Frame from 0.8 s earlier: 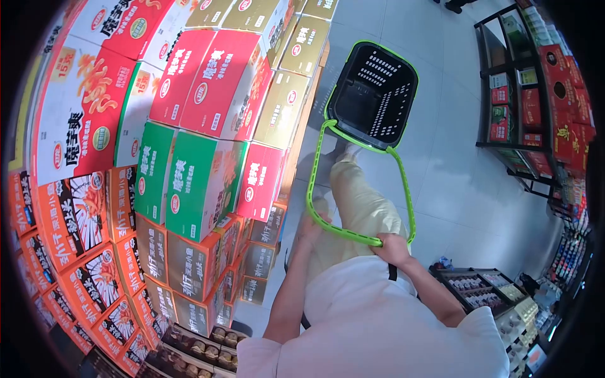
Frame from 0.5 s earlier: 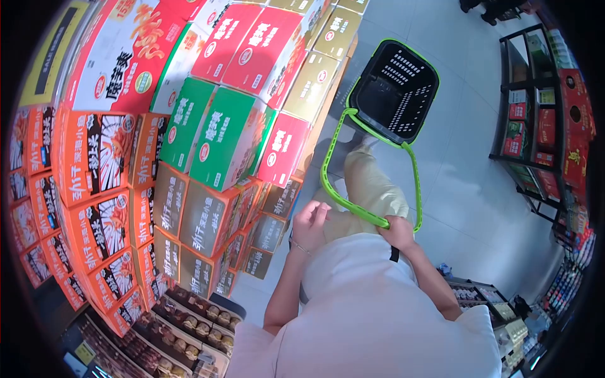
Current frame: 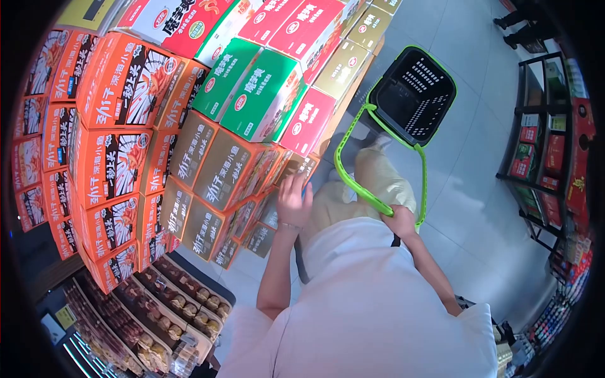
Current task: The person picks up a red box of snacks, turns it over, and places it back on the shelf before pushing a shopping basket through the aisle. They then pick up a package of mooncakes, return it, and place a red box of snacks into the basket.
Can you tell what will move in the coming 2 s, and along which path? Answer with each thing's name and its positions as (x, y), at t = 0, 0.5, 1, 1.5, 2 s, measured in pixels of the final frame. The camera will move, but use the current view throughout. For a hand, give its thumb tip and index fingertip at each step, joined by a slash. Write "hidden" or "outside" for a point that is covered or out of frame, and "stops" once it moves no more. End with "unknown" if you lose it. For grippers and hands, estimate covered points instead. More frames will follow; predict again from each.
black shopping basket with green handle: (413, 97) (415, 104) (417, 109) (419, 112) (422, 116)
left hand: (309, 184)/(303, 170) (318, 158)/(311, 140) (314, 152)/(311, 129) stops

